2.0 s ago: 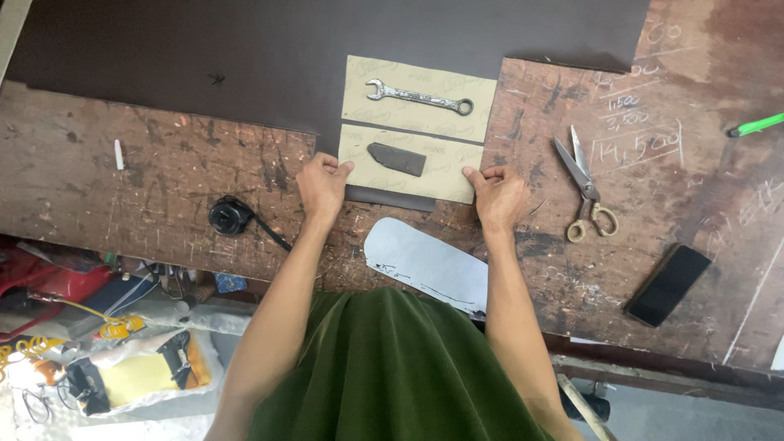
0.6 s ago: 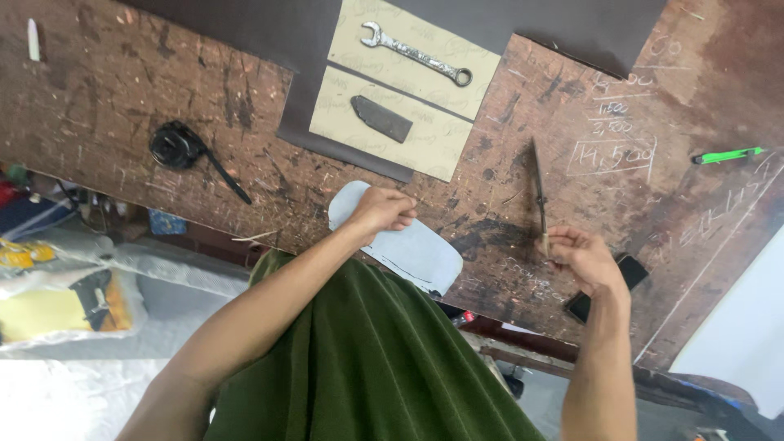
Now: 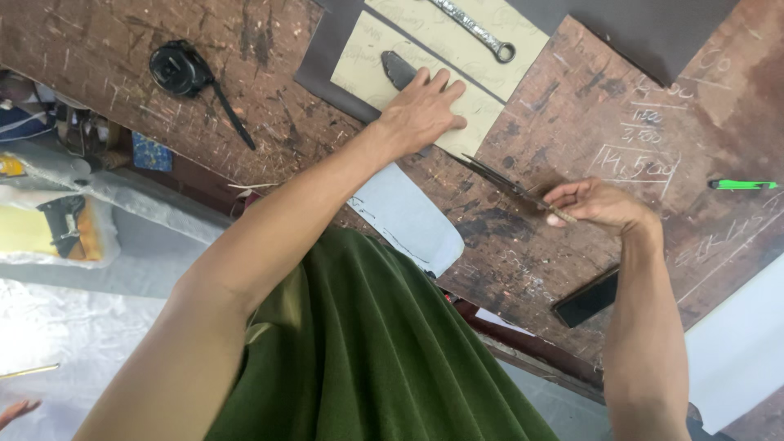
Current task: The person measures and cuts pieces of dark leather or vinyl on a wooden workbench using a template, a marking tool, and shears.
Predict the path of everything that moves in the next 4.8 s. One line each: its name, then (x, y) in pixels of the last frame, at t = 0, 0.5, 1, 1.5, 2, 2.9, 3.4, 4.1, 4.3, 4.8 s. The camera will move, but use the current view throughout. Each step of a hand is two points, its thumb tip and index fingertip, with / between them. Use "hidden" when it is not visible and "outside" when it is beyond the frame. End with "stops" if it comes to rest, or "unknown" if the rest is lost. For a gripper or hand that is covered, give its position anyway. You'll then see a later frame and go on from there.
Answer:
large metal shears: (521, 192) (509, 185) (509, 186) (508, 184) (506, 184) (500, 180) (496, 179) (493, 173) (491, 169) (486, 167)
left hand: (446, 119)/(456, 124) (446, 119)/(457, 124) (442, 117)/(458, 123) (444, 117)/(459, 123) (444, 119)/(459, 124) (448, 117)/(461, 124) (445, 113)/(464, 122) (431, 151)/(432, 158) stops
right hand: (551, 221)/(542, 206) (543, 214)/(536, 198) (540, 210)/(533, 197) (543, 207)/(533, 195) (540, 208)/(532, 196) (533, 204)/(527, 193) (527, 204)/(522, 192) (524, 202)/(521, 189) (521, 198)/(517, 184) (518, 198)/(513, 181)

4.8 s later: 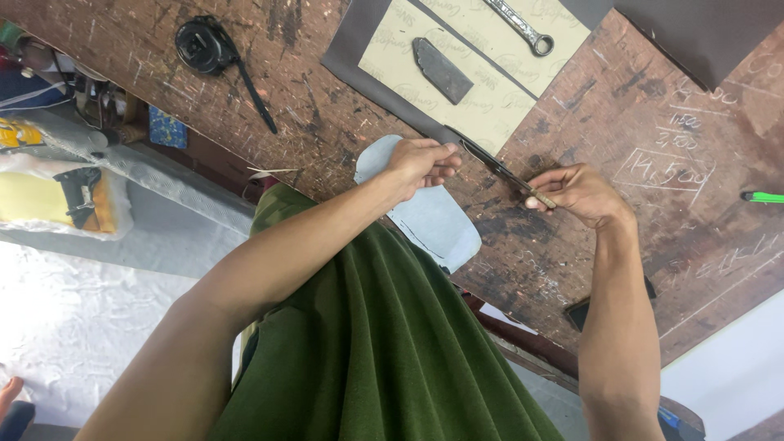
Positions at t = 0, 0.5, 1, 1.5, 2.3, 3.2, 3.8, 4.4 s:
large metal shears: (502, 170) (493, 161) (485, 152) (480, 150) (468, 144) (455, 130) (448, 128) (435, 118)
left hand: (451, 149)/(453, 155) (452, 150)/(453, 154) (434, 136)/(436, 140) (432, 135)/(435, 140) (411, 115)/(411, 121) (409, 114)/(411, 123) (390, 100)/(388, 110) (376, 95)/(381, 103)
right hand: (532, 204)/(528, 187) (523, 194)/(519, 179) (515, 187)/(511, 170) (509, 180)/(507, 170) (499, 174)/(497, 163) (487, 162)/(484, 149) (481, 161)/(478, 148) (467, 148)/(465, 139)

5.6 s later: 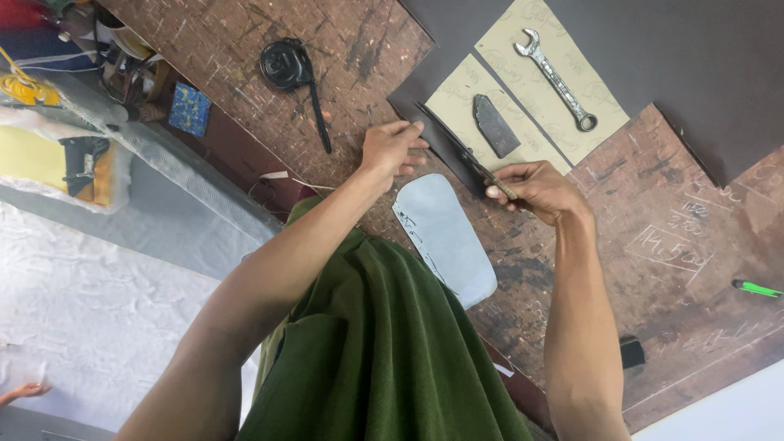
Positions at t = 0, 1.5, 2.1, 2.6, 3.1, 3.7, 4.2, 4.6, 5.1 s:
large metal shears: (468, 156) (459, 134) (602, 238) (584, 220) stops
narrow dark leather strip: (437, 141) (405, 162) hidden hidden hidden hidden hidden hidden hidden
left hand: (419, 126)/(419, 129) (381, 148)/(382, 149) (479, 189)/(499, 174) (495, 185)/(529, 167) (475, 148)/(509, 129) (486, 170)/(527, 153) (490, 188)/(527, 167) stops
right hand: (493, 190)/(491, 180) (481, 179)/(481, 167) (602, 276)/(598, 270) (605, 258)/(599, 244) (610, 257)/(602, 244) (604, 258)/(598, 245) (608, 253)/(604, 239) (612, 250)/(609, 239) (613, 250)/(610, 238)

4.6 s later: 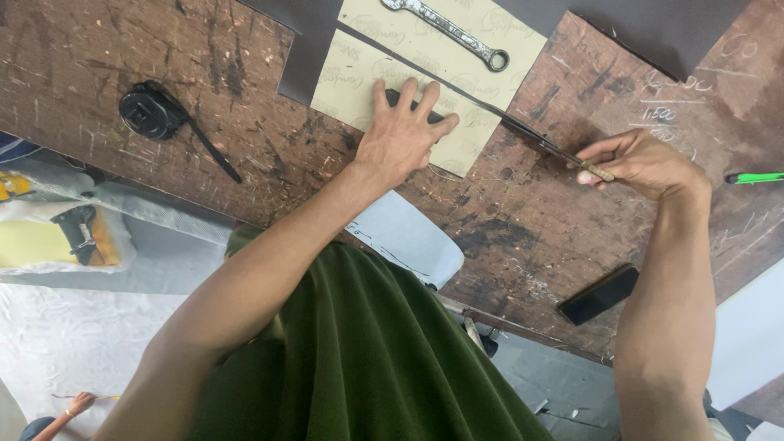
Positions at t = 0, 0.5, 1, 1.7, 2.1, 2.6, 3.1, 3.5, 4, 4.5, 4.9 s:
large metal shears: (545, 142) (546, 141) (533, 134) (530, 128) (518, 123) (511, 120) (501, 116) (498, 112) (484, 101) (480, 99) (470, 94)
left hand: (419, 156)/(452, 115) (421, 159)/(451, 116) (420, 157)/(451, 114) (426, 158)/(437, 101) (428, 159)/(434, 99) (427, 159)/(434, 99) (427, 162)/(433, 99) (429, 161)/(433, 101) (432, 159)/(435, 103) (431, 125)/(411, 78) (387, 90)/(373, 62)
right hand: (584, 174)/(580, 160) (586, 173)/(582, 159) (571, 173)/(569, 155) (566, 169)/(565, 149) (557, 167)/(556, 147) (548, 160)/(547, 142) (539, 159)/(537, 137) (533, 155)/(532, 134) (517, 146)/(519, 126) (514, 143)/(512, 124) (506, 141)/(506, 120)

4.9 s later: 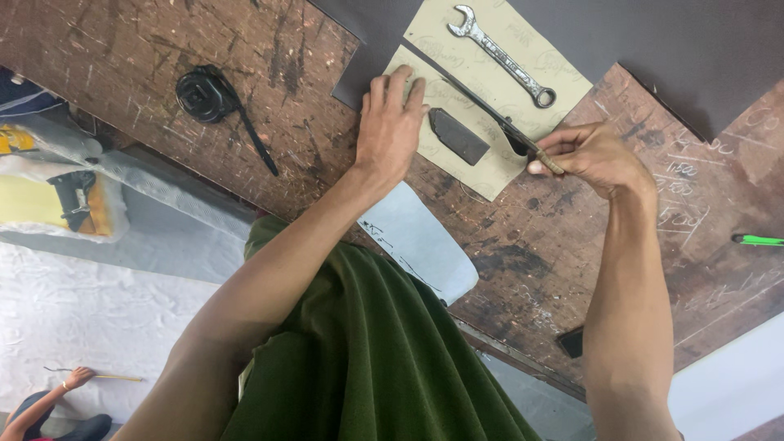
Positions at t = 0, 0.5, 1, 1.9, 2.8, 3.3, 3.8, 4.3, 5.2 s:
large metal shears: (506, 123) (499, 120) (491, 111) (470, 92) (466, 85) (548, 196) (398, 223) (360, 188) (349, 174)
left hand: (429, 108)/(419, 81) (412, 115)/(414, 78) (421, 114)/(412, 75) (417, 112)/(410, 70) (416, 109)/(406, 69) (387, 104)/(380, 71) (380, 120)/(367, 93) (362, 133)/(360, 145) (355, 125)/(356, 130)
right hand: (535, 171)/(535, 151) (530, 165)/(531, 145) (518, 155)/(520, 136) (500, 135)/(501, 115) (497, 127)/(497, 109) (553, 254)/(555, 235) (388, 265)/(390, 257) (341, 224)/(346, 213) (326, 208)/(333, 198)

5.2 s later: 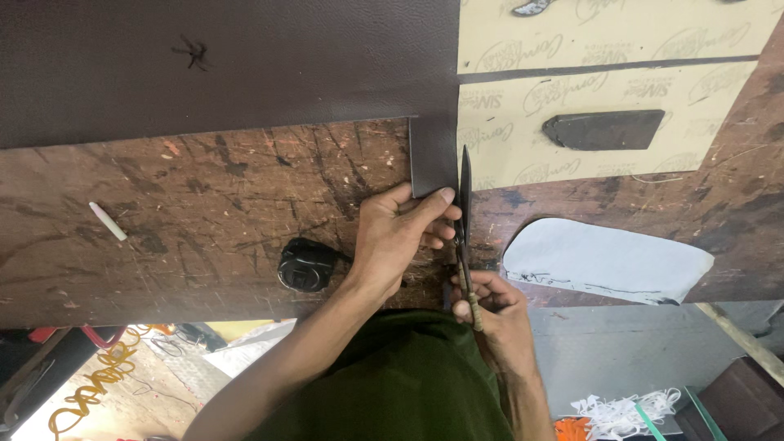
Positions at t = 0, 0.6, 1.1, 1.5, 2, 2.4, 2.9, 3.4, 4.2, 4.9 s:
large metal shears: (463, 240) (460, 236) (462, 234) (464, 231) (467, 214) (470, 214) (472, 202) (472, 197) (476, 227) (616, 285)
left hand: (445, 198)/(449, 198) (443, 195)/(449, 196) (447, 196)/(451, 196) (438, 184)/(445, 189) (442, 185)/(448, 191) (442, 186)/(448, 193) (440, 190)/(448, 198) (441, 190)/(449, 200) (445, 190)/(451, 200) (504, 164)/(514, 94)
right hand: (455, 305)/(457, 280) (451, 301)/(454, 277) (451, 301)/(453, 280) (450, 296)/(453, 276) (452, 283)/(454, 263) (454, 282)/(456, 260) (455, 271)/(458, 251) (458, 262)/(461, 242) (467, 297)/(468, 274) (614, 355)/(611, 321)

